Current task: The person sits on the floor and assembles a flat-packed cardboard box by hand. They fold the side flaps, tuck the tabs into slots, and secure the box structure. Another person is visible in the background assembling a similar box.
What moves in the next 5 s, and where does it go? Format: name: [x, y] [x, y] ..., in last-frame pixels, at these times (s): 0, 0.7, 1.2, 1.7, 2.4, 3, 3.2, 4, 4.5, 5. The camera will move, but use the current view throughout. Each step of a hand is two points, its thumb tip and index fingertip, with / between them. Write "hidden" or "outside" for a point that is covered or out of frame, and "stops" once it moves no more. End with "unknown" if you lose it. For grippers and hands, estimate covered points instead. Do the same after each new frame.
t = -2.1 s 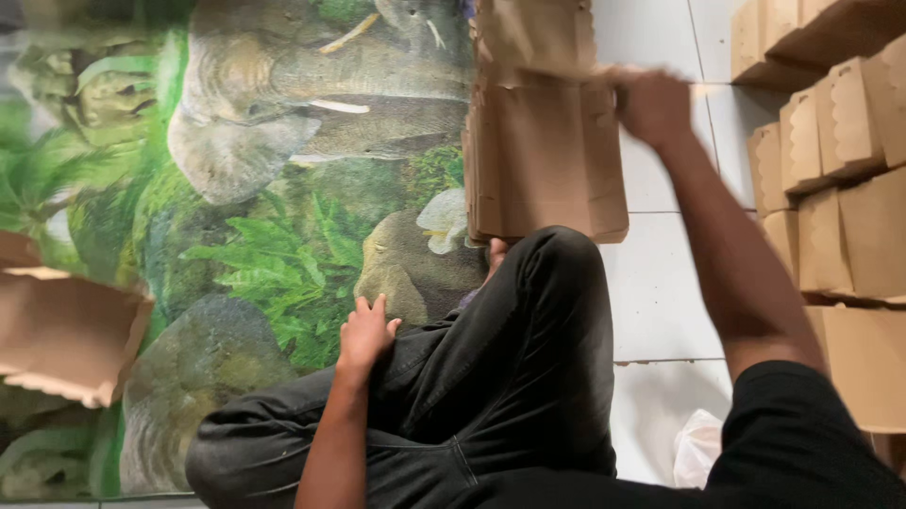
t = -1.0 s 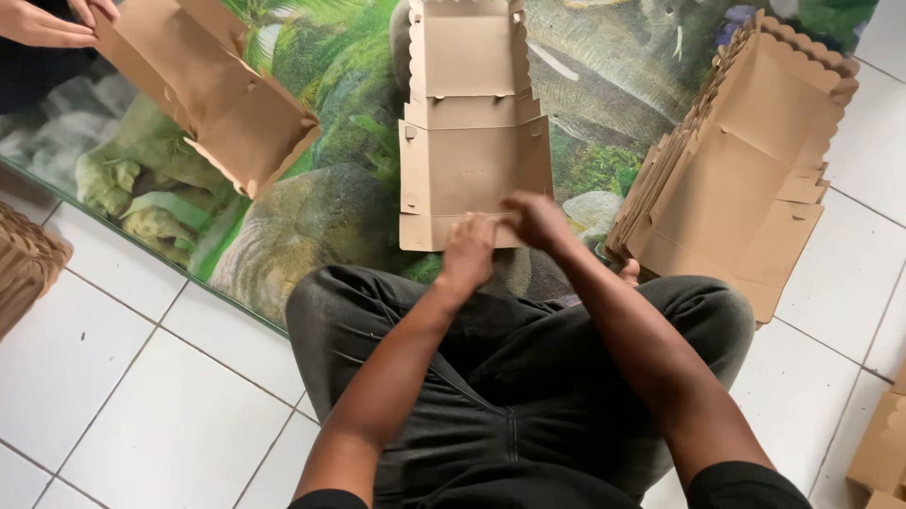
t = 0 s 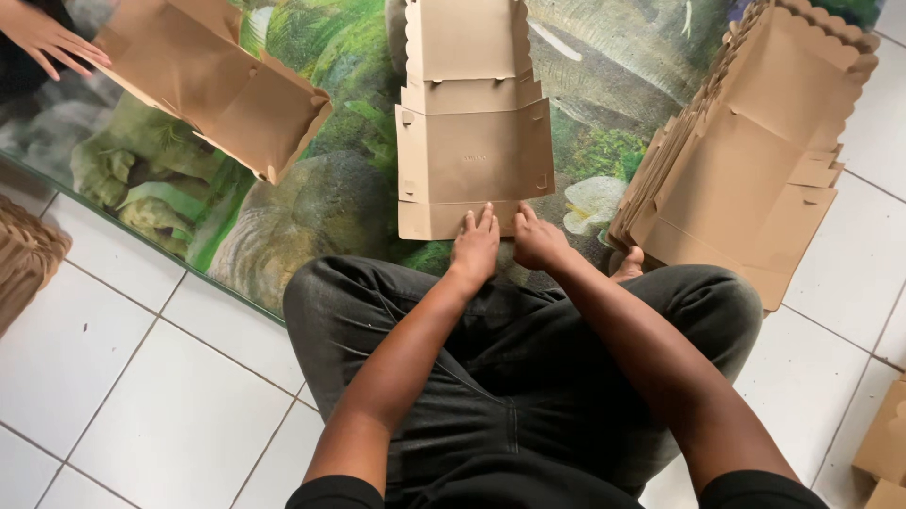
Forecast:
brown cardboard box with scalloped lid: [471, 113] [474, 111] [476, 114] [476, 111] [503, 99] [493, 117] [496, 116] [489, 115] stops
left hand: [485, 252]/[493, 219] [453, 218]/[436, 185] [415, 199]/[389, 182] [422, 190]/[384, 168] [425, 175]/[429, 172] [433, 183]/[438, 189] [437, 183]/[439, 190] [418, 194]/[425, 202] [447, 211]/[402, 199] [454, 239]/[405, 197]
right hand: [520, 243]/[519, 226] [513, 248]/[503, 220] [508, 243]/[506, 223] [519, 193]/[530, 181] [592, 149]/[588, 149] [551, 162]/[558, 159] [558, 164]/[562, 164] [517, 194]/[517, 183] [496, 222]/[490, 206] [498, 232]/[482, 222]

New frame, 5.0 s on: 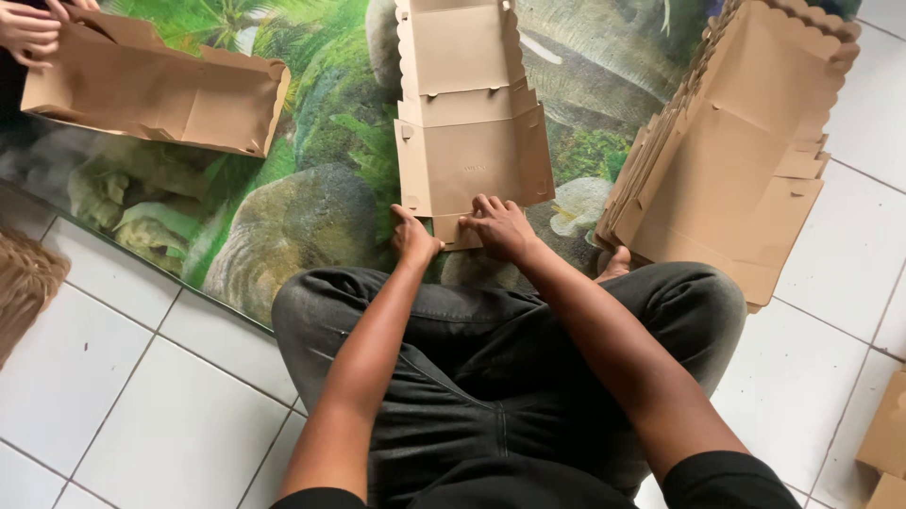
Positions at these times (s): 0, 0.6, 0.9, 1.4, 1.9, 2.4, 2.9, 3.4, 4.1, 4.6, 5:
brown cardboard box with scalloped lid: [467, 122] [469, 126] [471, 140] [466, 128] [471, 129] [467, 127] [467, 128] [471, 127] [474, 136] stops
left hand: [441, 245]/[391, 205] [441, 219]/[395, 189] [418, 221]/[399, 190] [430, 174]/[405, 136] [445, 163]/[439, 128] [438, 162]/[436, 124] [439, 157]/[441, 127] [443, 163]/[442, 135] [462, 271]/[438, 266] [453, 258]/[428, 242] [466, 285]/[460, 240]
right hand: [483, 236]/[467, 227] [488, 245]/[467, 230] [479, 205]/[479, 188] [507, 152]/[525, 105] [493, 161]/[500, 132] [499, 156]/[505, 130] [492, 160]/[503, 128] [497, 164]/[510, 148] [554, 243]/[557, 208] [530, 247]/[525, 210] [552, 259]/[524, 247]

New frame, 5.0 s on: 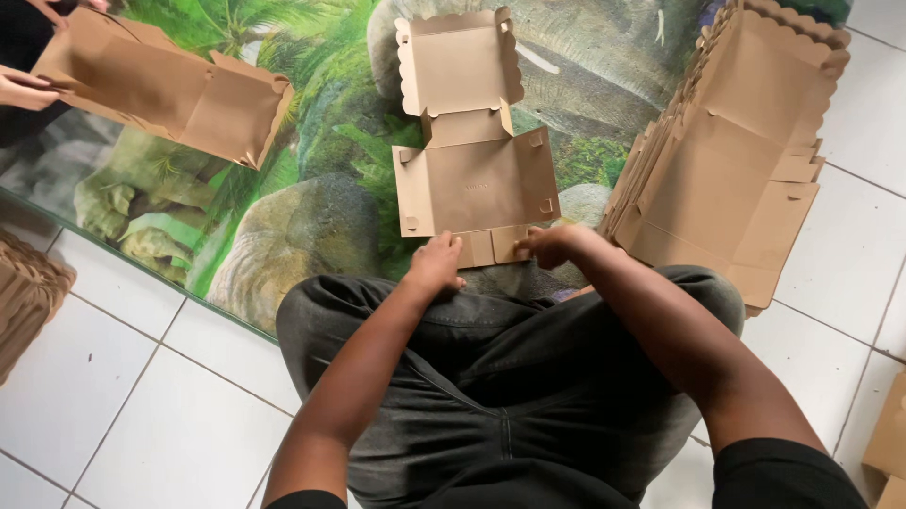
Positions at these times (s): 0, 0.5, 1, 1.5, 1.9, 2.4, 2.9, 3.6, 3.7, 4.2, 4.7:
left hand: [465, 287]/[459, 243] [495, 291]/[503, 250] [506, 281]/[509, 243] [507, 272]/[510, 226] [500, 280]/[509, 230] [499, 280]/[503, 232] [405, 178]/[358, 167] [450, 205]/[440, 168] [452, 201]/[438, 162] [453, 221]/[445, 198] [467, 240]/[449, 215]
right hand: [550, 261]/[523, 250] [546, 277]/[522, 246] [543, 179]/[566, 155] [490, 197]/[491, 187] [499, 177]/[512, 157] [505, 221]/[516, 205] [492, 210]/[502, 188] [495, 230]/[455, 199] [494, 228]/[457, 200] [493, 236]/[461, 204] [486, 244]/[461, 214]

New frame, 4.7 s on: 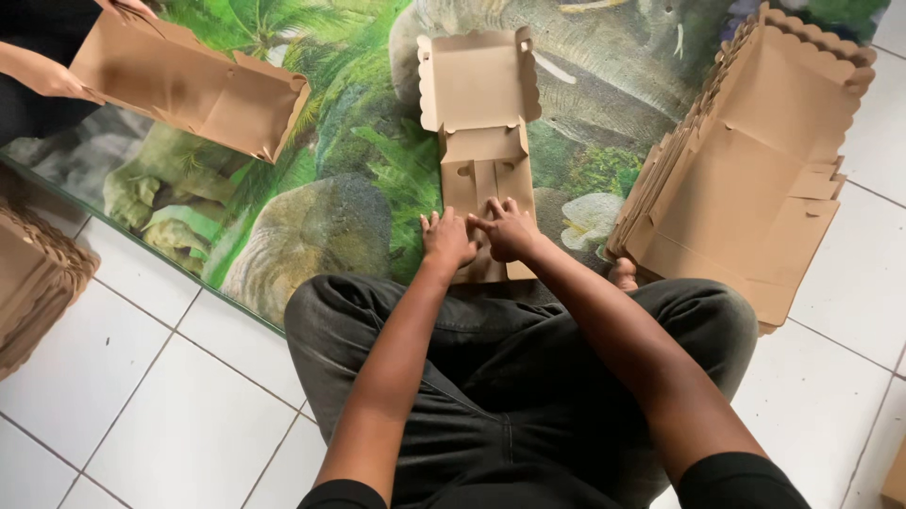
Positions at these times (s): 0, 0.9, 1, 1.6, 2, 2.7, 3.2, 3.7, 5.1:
left hand: [476, 246]/[459, 220] [454, 136]/[444, 106] [456, 134]/[448, 110] [452, 101]/[451, 84] [453, 102]/[457, 69] [480, 88]/[458, 53] [473, 80]/[460, 61] [454, 132]/[435, 121] [465, 297]/[454, 222]
right hand: [495, 250]/[472, 220] [513, 134]/[512, 102] [505, 134]/[499, 110] [503, 82]/[509, 69] [503, 82]/[502, 56] [482, 77]/[507, 40] [500, 53]/[507, 49] [525, 126]/[541, 104] [539, 298]/[540, 229]

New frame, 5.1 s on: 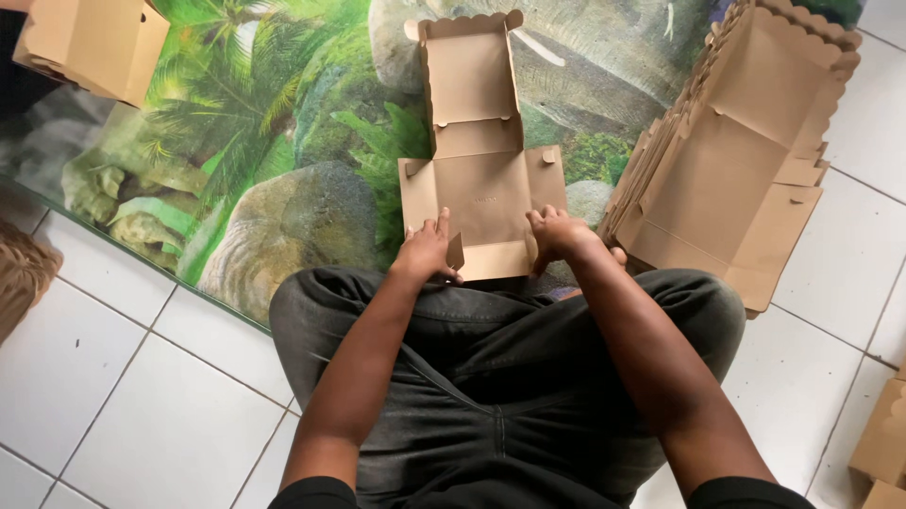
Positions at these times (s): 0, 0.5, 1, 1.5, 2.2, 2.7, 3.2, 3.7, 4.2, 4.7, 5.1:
brown cardboard box with scalloped lid: [477, 153] [477, 148] [475, 145] [473, 145] [460, 141] stops
left hand: [458, 283]/[445, 208] [442, 234]/[429, 201] [476, 235]/[474, 195] [532, 235]/[513, 238] [494, 234]/[497, 218] [492, 232]/[496, 215] [493, 235]/[502, 218] stops
right hand: [531, 283]/[531, 214] [532, 222]/[548, 204] [520, 217]/[532, 205] [515, 200]/[531, 197] [516, 212]/[537, 200] [506, 230]/[523, 207] [497, 232]/[510, 214] [499, 234]/[508, 216] [496, 233]/[510, 214] [500, 234]/[511, 213] [503, 241]/[500, 233]

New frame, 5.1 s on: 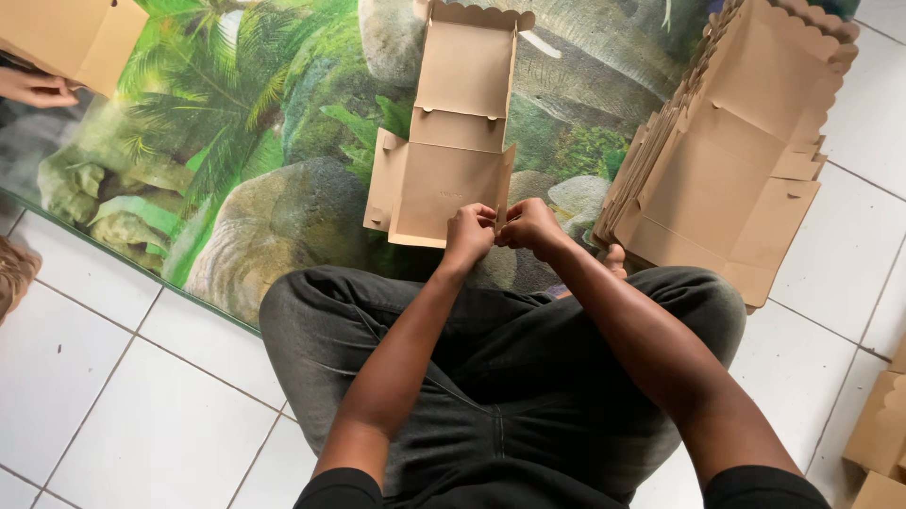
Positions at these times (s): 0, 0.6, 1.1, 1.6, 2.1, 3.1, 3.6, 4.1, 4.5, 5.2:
left hand: [489, 229]/[498, 218] [493, 228]/[501, 216] [490, 225]/[502, 213] [492, 231]/[501, 217] [502, 235]/[509, 215] [417, 232]/[405, 207] [423, 235]/[422, 220] [437, 240]/[421, 218] [433, 237]/[428, 228] [433, 231]/[430, 223]
right hand: [498, 239]/[495, 231] [499, 235]/[496, 228] [501, 230]/[501, 214] [503, 221]/[500, 220] [501, 218]/[514, 211] [437, 236]/[444, 220] [439, 234]/[446, 221] [441, 230]/[441, 224] [441, 241]/[439, 224] [438, 241]/[439, 224]

